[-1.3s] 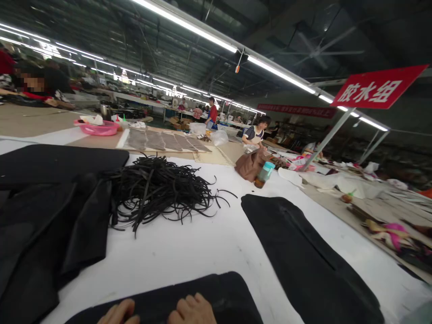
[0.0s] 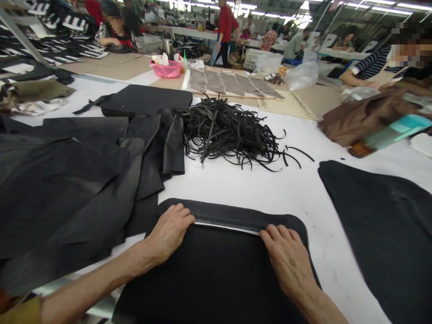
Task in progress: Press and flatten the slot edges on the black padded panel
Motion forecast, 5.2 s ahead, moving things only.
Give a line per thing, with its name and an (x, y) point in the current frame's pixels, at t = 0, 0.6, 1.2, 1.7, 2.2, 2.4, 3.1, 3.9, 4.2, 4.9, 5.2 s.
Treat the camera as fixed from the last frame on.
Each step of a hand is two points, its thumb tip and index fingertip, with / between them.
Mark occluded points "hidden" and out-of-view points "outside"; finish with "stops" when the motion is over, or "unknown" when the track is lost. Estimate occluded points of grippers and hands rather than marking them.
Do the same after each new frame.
black padded panel with slot: (219, 272) (211, 268) (221, 271) (220, 271) (219, 273) (220, 274) (222, 276) (229, 273) (228, 271) (222, 269) (228, 276)
left hand: (188, 223)/(193, 229) (192, 216)/(199, 213) (212, 224)/(212, 230) (208, 232)/(213, 234) (206, 240)/(217, 236) (206, 244)/(220, 234) (184, 233)/(201, 233) (178, 228)/(197, 227) (179, 228)/(198, 226) (173, 222)/(189, 220) (190, 223)/(206, 221)
right hand: (273, 243)/(263, 244) (227, 232)/(223, 233) (229, 228)/(225, 230) (230, 234)/(224, 231) (231, 242)/(223, 235) (231, 241)/(223, 234) (264, 254)/(251, 245) (295, 261)/(273, 239) (292, 258)/(274, 237) (297, 260)/(276, 238) (293, 251)/(284, 237)

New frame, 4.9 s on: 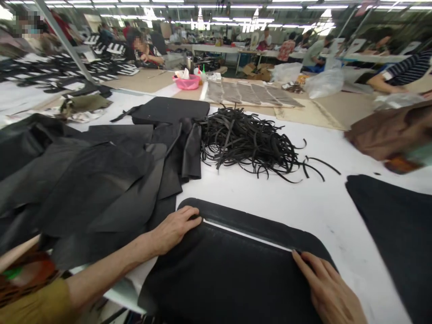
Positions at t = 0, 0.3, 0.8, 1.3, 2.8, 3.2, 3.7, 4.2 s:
black padded panel with slot: (235, 277) (242, 285) (240, 279) (240, 276) (231, 275) (231, 270) (233, 245) (236, 241)
left hand: (189, 223)/(204, 223) (206, 226)/(221, 225) (294, 297)/(297, 272) (301, 303)/(306, 272) (202, 215)/(212, 220) (207, 214)/(213, 219) (211, 215)/(213, 222) (209, 213)/(217, 216)
right hand: (319, 281)/(294, 253) (314, 269)/(303, 253) (311, 256)/(309, 259) (303, 247)/(303, 249) (227, 227)/(222, 226) (222, 224)/(215, 223) (221, 220)/(218, 221) (229, 223)/(223, 220)

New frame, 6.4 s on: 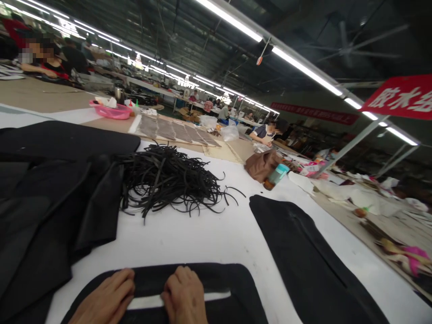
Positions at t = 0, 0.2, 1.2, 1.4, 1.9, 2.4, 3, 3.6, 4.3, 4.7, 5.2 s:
black padded panel with slot: (159, 313) outside outside outside outside outside outside outside outside stops
left hand: (132, 296)/(138, 286) (132, 291)/(135, 296) (130, 291)/(133, 297) (127, 292)/(130, 295) (132, 301)/(145, 292) (123, 313)/(143, 294) outside/(163, 299) outside/(162, 297) outside/(169, 294) (157, 323)/(179, 290) (175, 316)/(193, 287)
right hand: (167, 286)/(170, 290) (172, 286)/(171, 296) (175, 283)/(173, 293) (173, 282)/(172, 292) (174, 283)/(172, 290) (174, 281)/(174, 289) (177, 290)/(174, 286) (208, 283)/(208, 291) (213, 281)/(211, 290) stops

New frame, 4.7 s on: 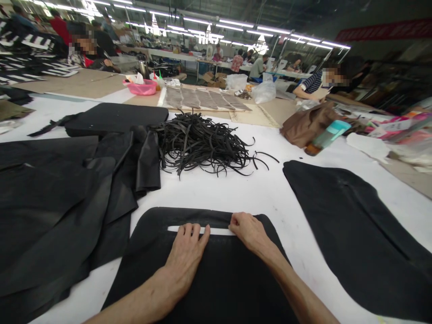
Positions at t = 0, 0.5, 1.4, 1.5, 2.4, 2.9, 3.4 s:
left hand: (193, 242)/(208, 226) (206, 241)/(220, 226) (218, 242)/(225, 233) (221, 241)/(231, 230) (229, 239)/(244, 229) (223, 243)/(231, 228) (148, 237)/(163, 224)
right hand: (237, 226)/(233, 230) (236, 226)/(236, 229) (249, 228)/(247, 229) (250, 228)/(246, 229) (254, 227)/(255, 229) (248, 230)/(248, 235) (248, 228)/(248, 233)

